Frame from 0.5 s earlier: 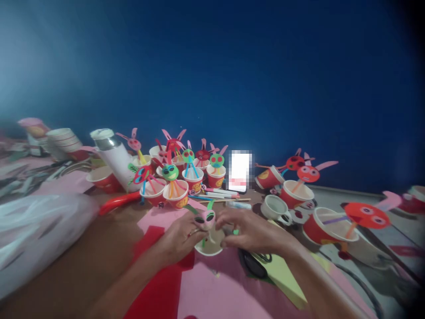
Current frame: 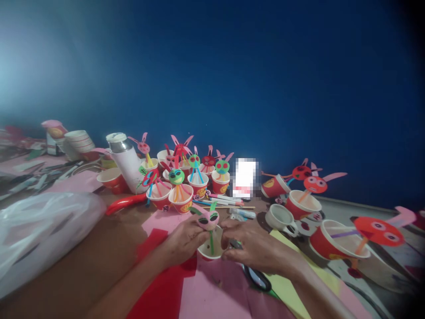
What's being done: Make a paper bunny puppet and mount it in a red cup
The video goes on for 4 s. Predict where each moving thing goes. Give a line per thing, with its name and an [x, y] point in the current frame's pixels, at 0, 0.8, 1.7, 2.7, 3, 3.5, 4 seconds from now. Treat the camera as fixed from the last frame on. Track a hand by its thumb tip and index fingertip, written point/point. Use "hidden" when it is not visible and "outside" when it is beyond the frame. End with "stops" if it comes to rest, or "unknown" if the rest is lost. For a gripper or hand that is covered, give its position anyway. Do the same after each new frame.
red paper cup: [211, 247] [212, 249] [211, 243] [212, 242] [211, 240] [203, 227] [202, 229]
pink paper bunny puppet with green stem: [209, 220] [210, 221] [213, 224] [211, 211] [205, 208] [194, 197] [201, 195]
left hand: [210, 232]/[212, 248] [205, 227]/[216, 225] [211, 253]/[213, 226] [215, 247]/[213, 220] [214, 245]/[212, 218] [205, 232]/[202, 213] [203, 233]/[201, 208]
right hand: [226, 253]/[225, 254] [213, 232]/[206, 220] [211, 233]/[212, 233] [217, 225]/[214, 219] [217, 224]/[215, 220] [228, 226]/[224, 227] [228, 233]/[227, 236]

